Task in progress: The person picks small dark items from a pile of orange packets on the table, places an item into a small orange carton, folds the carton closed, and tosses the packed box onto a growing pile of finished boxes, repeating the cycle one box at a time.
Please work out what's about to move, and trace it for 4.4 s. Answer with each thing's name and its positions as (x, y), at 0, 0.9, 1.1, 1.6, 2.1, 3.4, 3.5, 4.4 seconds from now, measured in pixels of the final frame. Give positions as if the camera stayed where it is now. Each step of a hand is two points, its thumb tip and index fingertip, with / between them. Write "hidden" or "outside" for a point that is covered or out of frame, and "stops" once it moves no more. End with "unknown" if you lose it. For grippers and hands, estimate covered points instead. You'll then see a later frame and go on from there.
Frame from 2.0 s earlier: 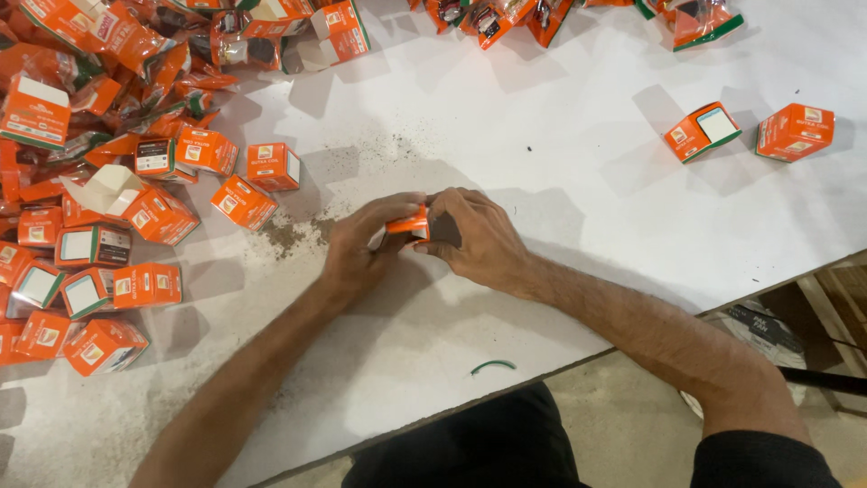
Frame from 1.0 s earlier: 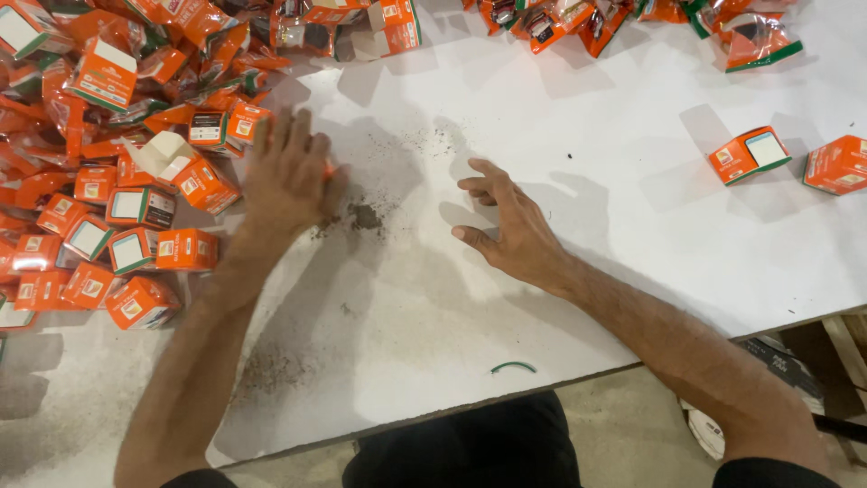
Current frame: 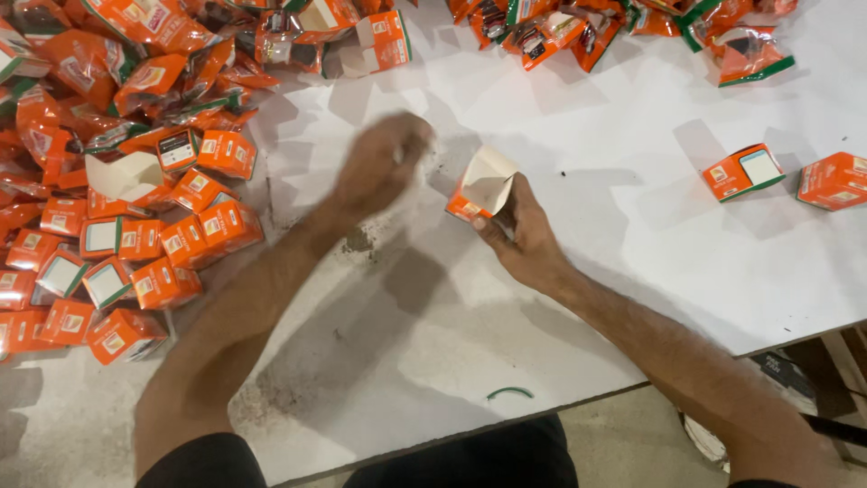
small orange carton: (482, 188) (467, 237) (461, 230) (459, 232) (440, 224) (444, 235) (444, 233) (255, 188)
orange plastic packet: hidden (447, 249) (445, 229) (449, 224) (441, 221) hidden hidden hidden
left hand: (420, 142)/(421, 135) (447, 258)/(429, 249) (440, 242)/(445, 214) (444, 222)/(441, 214) (440, 214)/(426, 210) (440, 243)/(440, 224) (441, 242)/(436, 234) (132, 158)/(141, 152)
right hand: (468, 221)/(478, 182) (451, 252)/(444, 210) (456, 255)/(446, 214) (441, 256)/(449, 203) (446, 261)/(458, 188) (442, 253)/(458, 210) (443, 252)/(461, 209) (433, 258)/(450, 186)

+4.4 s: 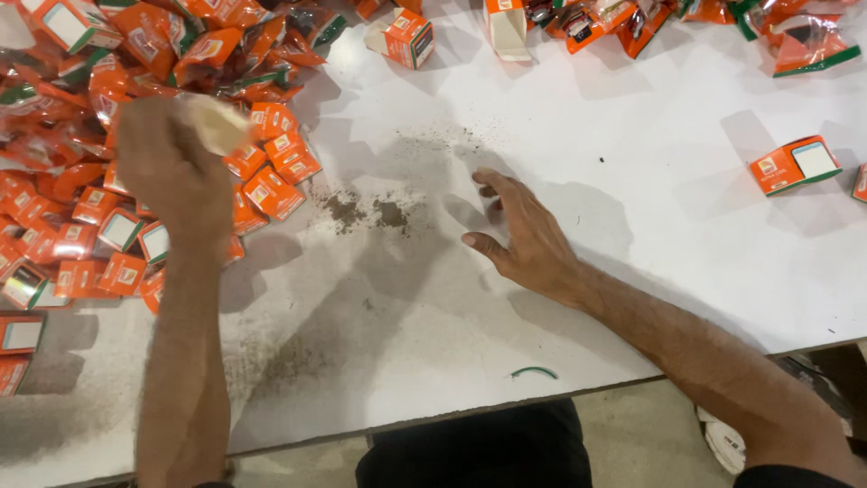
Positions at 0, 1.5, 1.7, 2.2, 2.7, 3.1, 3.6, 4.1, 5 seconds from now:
small orange carton: (214, 125) (490, 207) (495, 210) (488, 200) (472, 194) (474, 191) (473, 193) (472, 192) (490, 203)
orange plastic packet: hidden (480, 219) (479, 206) (481, 191) (471, 194) (469, 192) (469, 193) (468, 194) (497, 207)
left hand: (186, 128)/(195, 122) (469, 209)/(446, 233) (474, 202)/(460, 199) (470, 193)/(470, 187) (469, 185)/(456, 188) (475, 185)/(461, 186) (478, 197)/(472, 180) (469, 210)/(463, 196) (489, 191)/(483, 198)
right hand: (463, 241)/(485, 170) (500, 219)/(476, 177) (502, 217)/(478, 175) (475, 224)/(481, 177) (476, 225)/(483, 176) (480, 224)/(489, 174) (483, 223)/(490, 169) (488, 238)/(481, 184) (506, 238)/(504, 216)

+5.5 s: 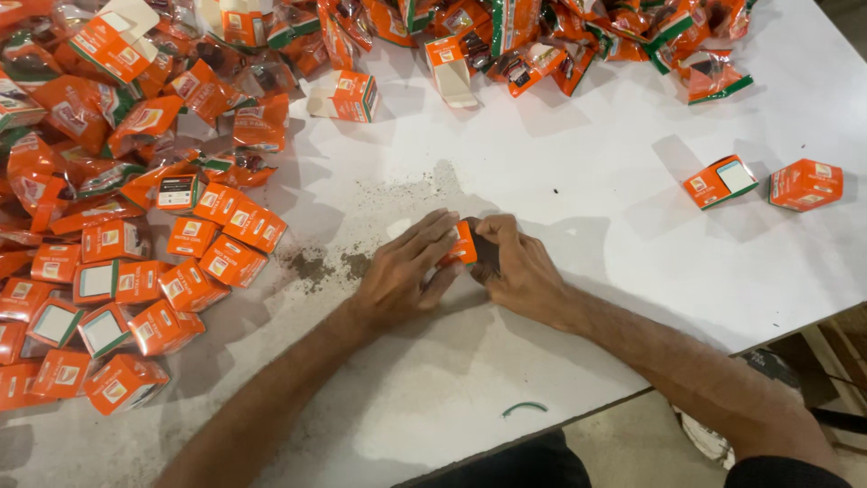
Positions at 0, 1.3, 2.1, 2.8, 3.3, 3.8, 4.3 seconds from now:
small orange carton: (459, 243) (455, 247) (296, 225) stops
small orange carton: (450, 70) (450, 70) (502, 146) (473, 215) (479, 237) (473, 236) (448, 229)
orange plastic packet: hidden hidden hidden (395, 61) (455, 239) (452, 230) (441, 227)
left hand: (458, 265)/(452, 232) (442, 269)/(441, 265) (506, 160)/(486, 122) (411, 79)/(401, 59) (456, 276)/(449, 237) (448, 226)/(435, 212) (438, 228)/(442, 219)
right hand: (471, 266)/(486, 226) (452, 275)/(452, 217) (486, 209)/(538, 136) (463, 246)/(468, 200) (456, 268)/(454, 224) (454, 265)/(464, 210) (458, 265)/(450, 216)

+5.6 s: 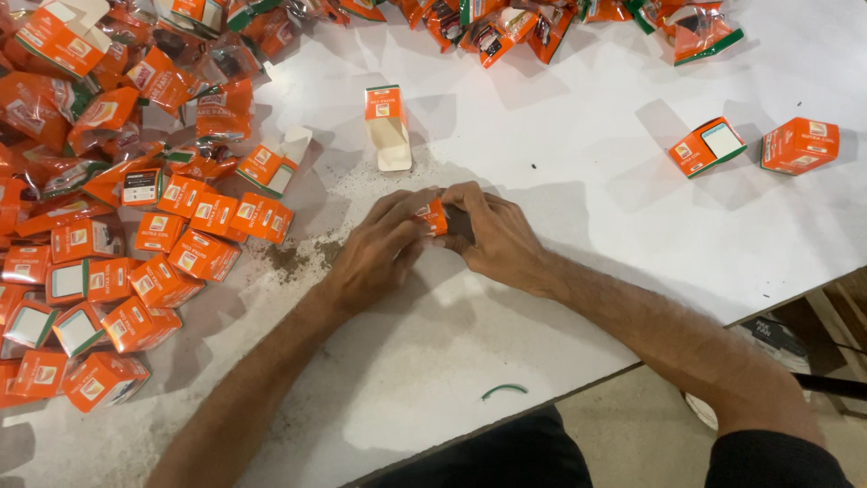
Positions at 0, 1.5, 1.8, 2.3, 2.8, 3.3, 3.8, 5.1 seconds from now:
small orange carton: (436, 218) (170, 192) stops
small orange carton: (387, 125) (444, 204) (459, 215) (452, 215) (418, 214) (430, 213) (434, 212) (197, 282)
small orange carton: hidden hidden hidden hidden (310, 162) (310, 162) (310, 162) (229, 180)
orange plastic packet: hidden (380, 138) (438, 220) (433, 208) (415, 209) hidden hidden hidden
left hand: (419, 242)/(420, 227) (392, 160)/(377, 145) (433, 224)/(441, 212) (422, 212)/(399, 182) (418, 218)/(418, 208) (415, 213)/(420, 185) (427, 230)/(426, 214) (214, 288)/(198, 244)
right hand: (436, 242)/(450, 196) (443, 233)/(444, 186) (445, 239)/(438, 192) (436, 247)/(439, 200) (446, 242)/(429, 199) (445, 238)/(448, 212) (441, 234)/(454, 198) (285, 203)/(253, 198)

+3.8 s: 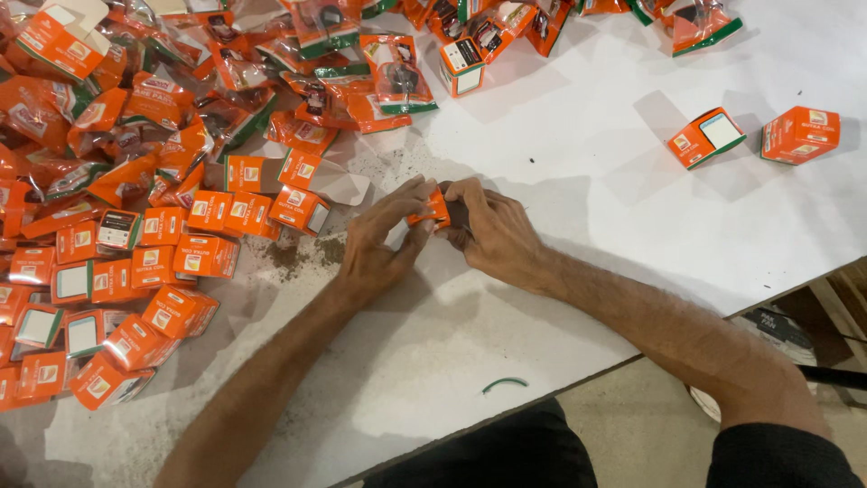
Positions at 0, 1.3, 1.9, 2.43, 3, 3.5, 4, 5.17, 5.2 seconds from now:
small orange carton: (433, 207) (199, 281) (191, 273) stops
small orange carton: (313, 174) (234, 175) (388, 243) (411, 248) (431, 244) (415, 248) (399, 249) (417, 245) (417, 244)
orange plastic packet: hidden hidden (308, 84) (352, 223) (415, 257) (413, 244) (404, 248) hidden hidden
left hand: (427, 225)/(425, 209) (216, 286)/(200, 243) (344, 120)/(314, 81) (329, 234)/(335, 209) (407, 286)/(405, 267) (396, 244)/(370, 211) (400, 265)/(413, 234) (415, 270)/(413, 256) (413, 267)/(413, 250)
right hand: (441, 230)/(453, 193) (285, 201)/(253, 197) (430, 265)/(396, 201) (431, 282)/(428, 231) (432, 276)/(417, 232) (424, 280)/(423, 236) (425, 278)/(411, 240) (426, 263)/(439, 232) (424, 262)/(438, 230)

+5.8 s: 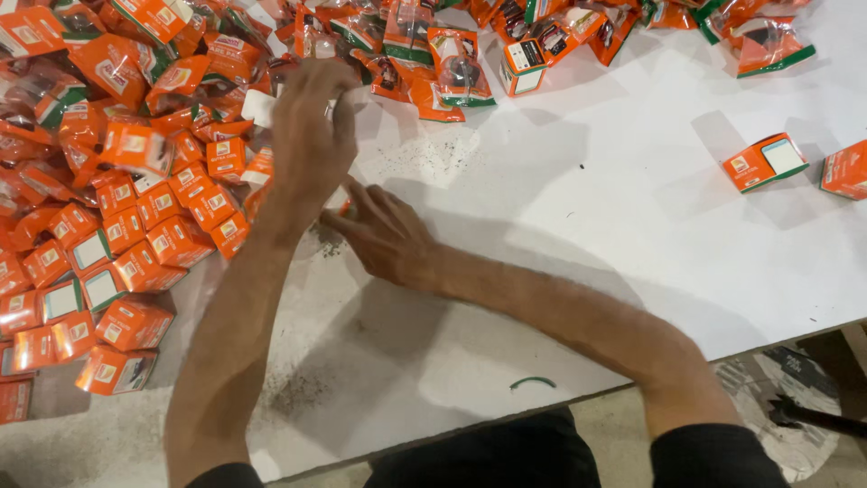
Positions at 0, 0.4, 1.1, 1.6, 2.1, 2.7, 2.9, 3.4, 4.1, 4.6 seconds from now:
small orange carton: (339, 202) (468, 219) (447, 248) (458, 250) (450, 247) (440, 240) (441, 249) (432, 247) (442, 249) (453, 250)
orange plastic packet: hidden (391, 97) (399, 244) (438, 242) (444, 248) (445, 242) (446, 251) (431, 252) hidden hidden
orange plastic packet: (433, 98) (448, 116) (413, 147) stops
left hand: (342, 97)/(347, 88) (429, 153)/(398, 95) (412, 276)/(384, 275) (429, 283)/(431, 260) (445, 236)/(441, 214) (435, 249)/(430, 223) (437, 238)/(430, 227) (426, 241)/(434, 237) (434, 271)/(437, 251) (446, 279)/(448, 254)
right hand: (348, 236)/(317, 201) (469, 247)/(473, 188) (448, 285)/(449, 238) (447, 275)/(448, 227) (445, 277)/(455, 226) (454, 277)/(460, 210) (458, 278)/(462, 230) (470, 274)/(443, 237) (448, 273)/(459, 236) (466, 276)/(460, 242)

